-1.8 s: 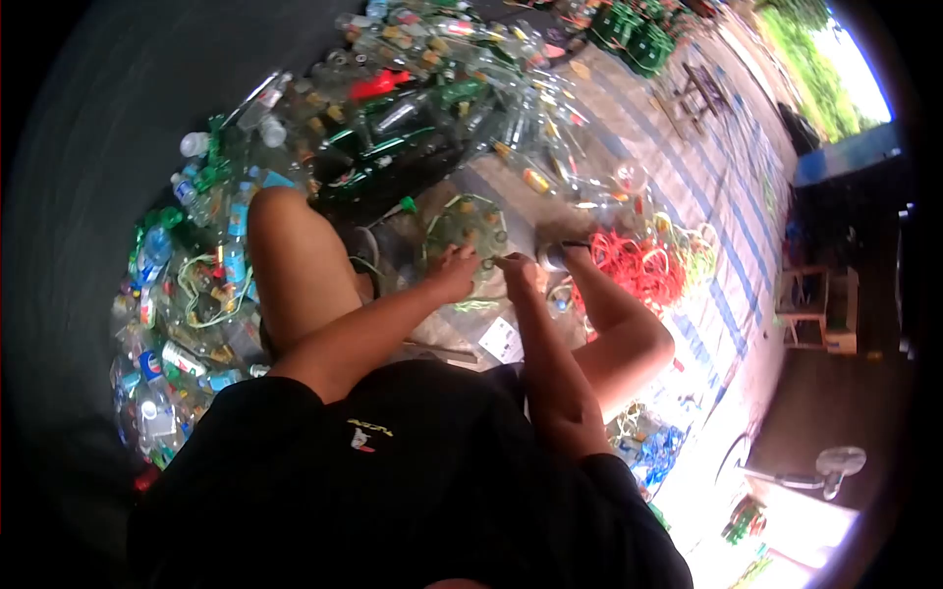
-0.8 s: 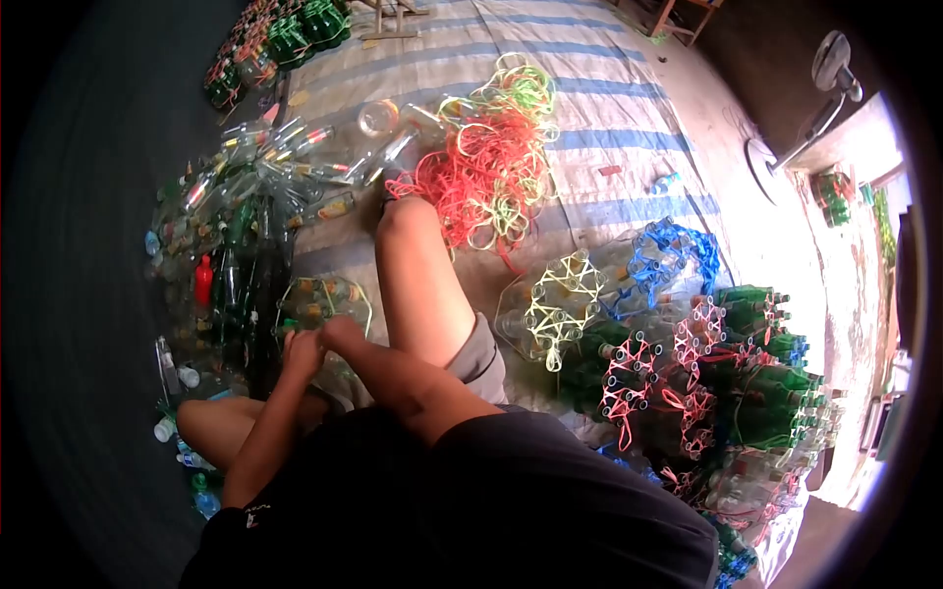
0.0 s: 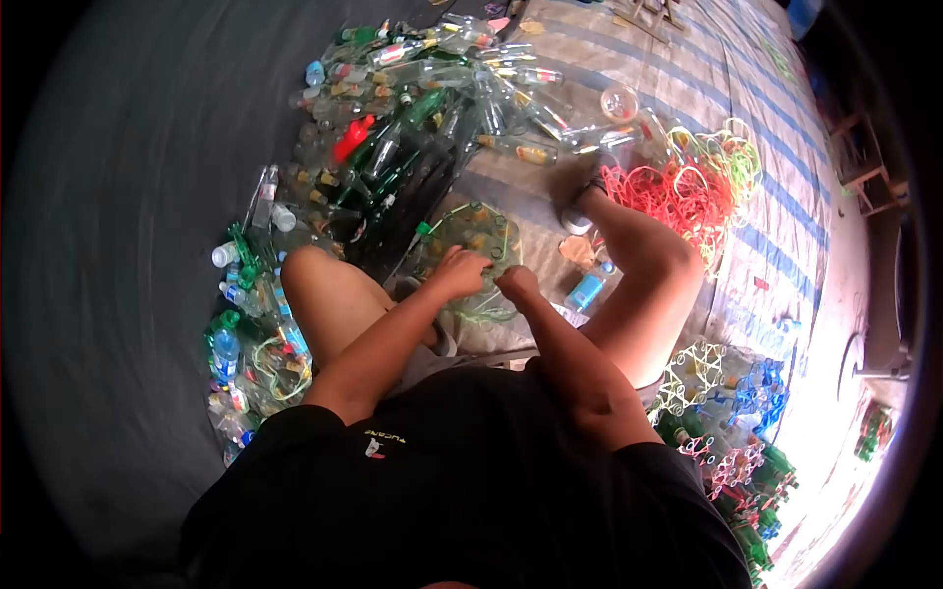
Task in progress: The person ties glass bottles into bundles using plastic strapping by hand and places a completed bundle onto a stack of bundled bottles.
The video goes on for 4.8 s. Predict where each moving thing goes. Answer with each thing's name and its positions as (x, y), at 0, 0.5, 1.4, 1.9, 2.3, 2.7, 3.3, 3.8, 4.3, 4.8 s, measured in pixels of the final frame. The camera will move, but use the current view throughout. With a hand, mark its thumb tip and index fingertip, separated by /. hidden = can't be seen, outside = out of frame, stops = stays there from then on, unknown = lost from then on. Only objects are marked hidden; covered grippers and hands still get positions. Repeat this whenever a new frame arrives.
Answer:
light green plastic strap: (491, 278) (486, 271) (488, 269) (474, 266) (466, 266) (461, 266) (462, 263) (485, 274) (484, 268) (482, 260)
left hand: (478, 273)/(488, 266) (471, 265)/(484, 263) (465, 266)/(471, 262) (459, 266)/(460, 261) (446, 264)/(449, 260) (434, 257)/(436, 259) (442, 251)/(448, 247) (482, 276)/(473, 257) (478, 280)/(477, 265) (470, 280)/(470, 268)
right hand: (496, 280)/(502, 284) (491, 272)/(505, 278) (517, 267)/(528, 265) (495, 264)/(503, 273) (487, 267)/(491, 271) (484, 271)/(489, 275) (489, 271)/(493, 275) (500, 276)/(506, 272) (502, 259)/(506, 259) (497, 246)/(509, 249)

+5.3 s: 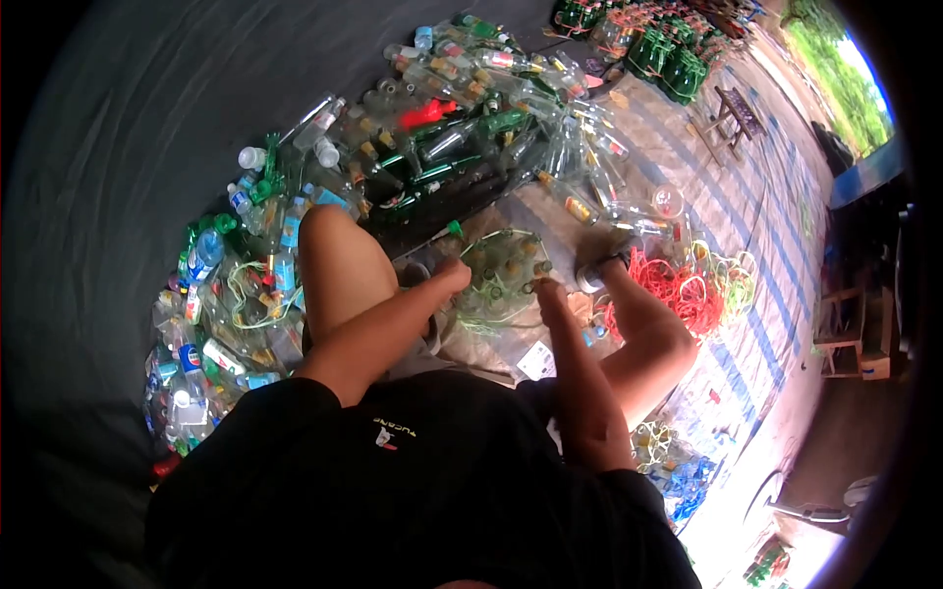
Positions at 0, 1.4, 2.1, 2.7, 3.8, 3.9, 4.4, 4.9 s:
light green plastic strap: (491, 290) (510, 269) (528, 285) (520, 281) (523, 267) (524, 267) (524, 269) (513, 275)
left hand: (472, 276)/(464, 274) (522, 303)/(520, 300) (517, 279)/(517, 276) (508, 268)/(508, 268) (529, 247)/(532, 246) (532, 246)/(535, 247) (536, 251)/(538, 253) (533, 244)/(537, 245)
right hand: (532, 283)/(531, 286) (526, 303)/(525, 310) (533, 299)/(531, 307) (532, 292)/(529, 297) (524, 286)/(517, 291) (524, 287)/(517, 292) (521, 290)/(517, 292) (522, 309)/(520, 305)

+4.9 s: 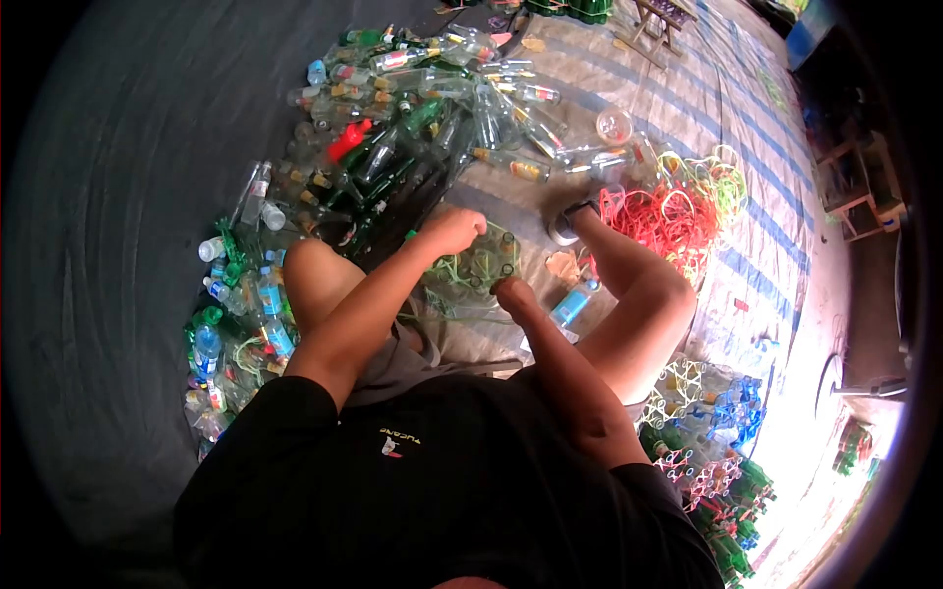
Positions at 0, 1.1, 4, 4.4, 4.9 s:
light green plastic strap: (471, 267) (453, 269) (451, 249) stops
left hand: (473, 232)/(479, 231) (440, 588)/outside (436, 244)/(432, 226) (483, 301)/(486, 298) (483, 303)/(485, 301)
right hand: (497, 295)/(495, 291) (497, 290)/(493, 294) (491, 298)/(491, 299) (491, 306)/(489, 305) (488, 311)/(491, 313)

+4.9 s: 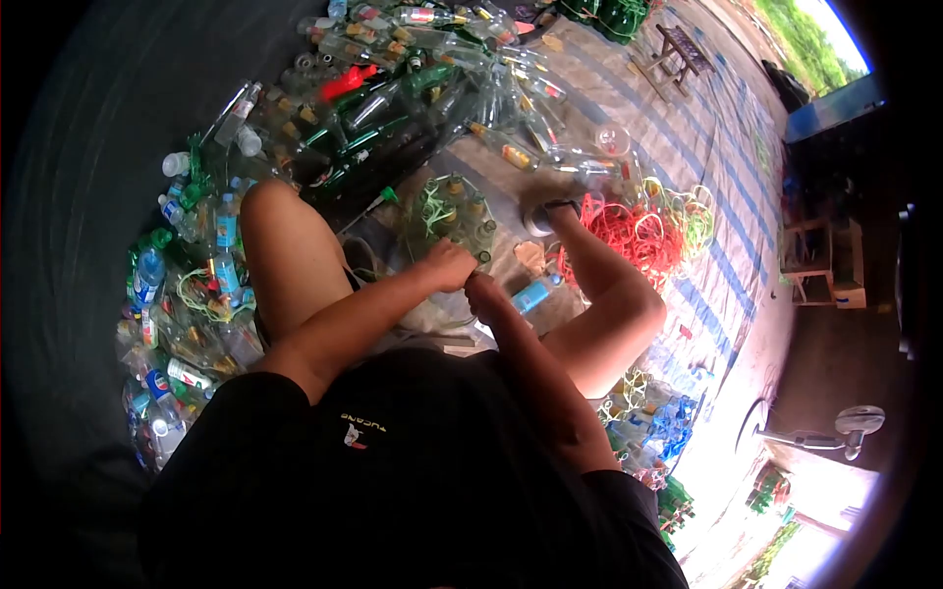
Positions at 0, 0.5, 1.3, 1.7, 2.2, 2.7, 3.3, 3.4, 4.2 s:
light green plastic strap: (438, 211) (439, 209) (445, 213) (443, 209) (452, 250) stops
left hand: (460, 274)/(461, 272) (466, 277)/(467, 273) (462, 272)/(459, 269) (456, 270)/(456, 258) (446, 251)/(442, 247) (453, 240)/(450, 238) (465, 226)/(463, 223) stops

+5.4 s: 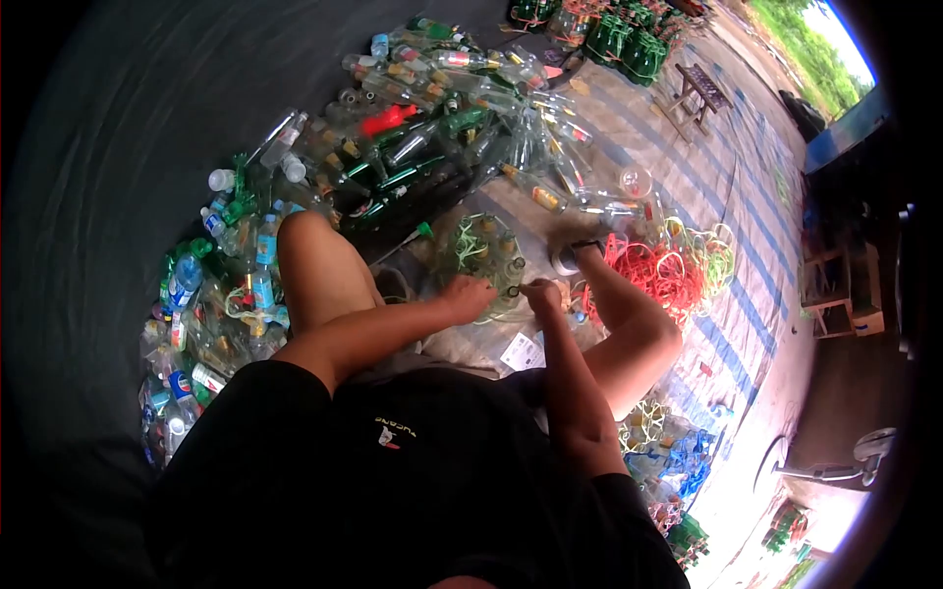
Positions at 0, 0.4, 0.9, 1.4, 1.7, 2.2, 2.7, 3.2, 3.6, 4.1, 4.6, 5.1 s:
light green plastic strap: (470, 247) (471, 248) (469, 263) (476, 250) (478, 244) (484, 240) (477, 259) (472, 273) (470, 271) (472, 270) (475, 270) (480, 250)
left hand: (488, 303)/(485, 297) (503, 305)/(476, 296) (453, 277)/(455, 264) (488, 306)/(485, 300) (483, 299)/(483, 298) (475, 292)/(476, 286) (456, 281)/(455, 276) (466, 268)/(465, 267) (469, 264)/(469, 263) (476, 255)/(479, 256) (482, 253)/(481, 252) (478, 299)/(476, 291)
right hand: (522, 286)/(526, 289) (517, 289)/(514, 290) (481, 303)/(478, 297) (488, 309)/(488, 311) (491, 296)/(495, 305) (490, 304)/(491, 306) (484, 296)/(484, 303) (489, 295)/(487, 298) (483, 296)/(479, 301) (479, 294)/(478, 296) (480, 305)/(480, 299) (486, 311)/(484, 305)

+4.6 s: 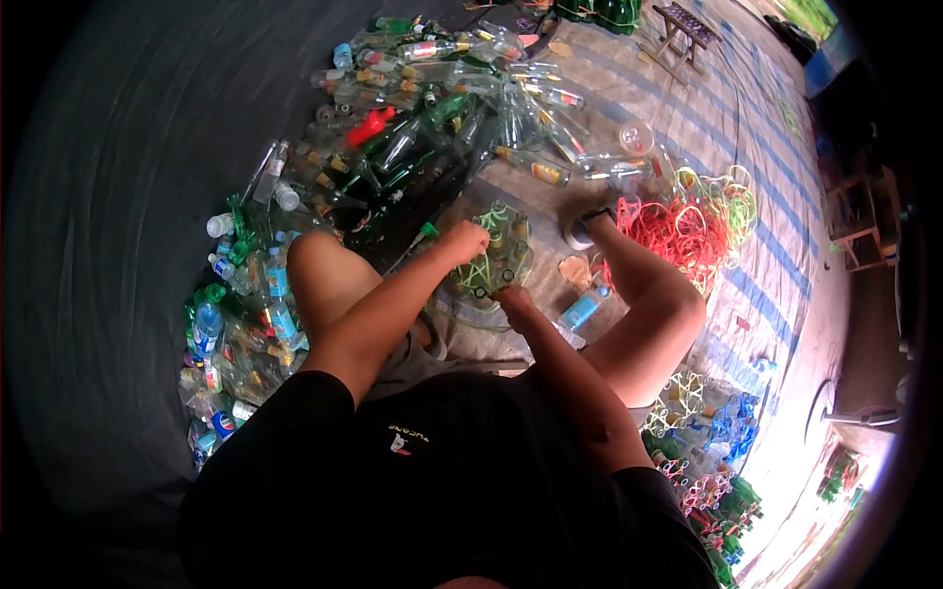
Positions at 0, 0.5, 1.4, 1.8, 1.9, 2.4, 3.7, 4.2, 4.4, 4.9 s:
light green plastic strap: (480, 267) (481, 245) (477, 246) (478, 243) (477, 248) (476, 247) (504, 251) (486, 270) (482, 268) (472, 261)
left hand: (483, 248)/(482, 247) (487, 298)/(484, 289) (478, 294)/(482, 284) (476, 291)/(477, 286) (465, 284)/(468, 279) (479, 289)/(485, 284) (480, 270)/(478, 267) (478, 269)/(472, 260) (467, 262)/(462, 259) (464, 242)/(462, 239)
right hand: (492, 301)/(492, 294) (500, 306)/(497, 300) (498, 262)/(513, 261) (518, 286)/(509, 278) (507, 298)/(499, 290) (488, 309)/(483, 300) (493, 293)/(492, 292) (495, 288)/(499, 288) (493, 286)/(495, 288) (480, 289)/(478, 295)

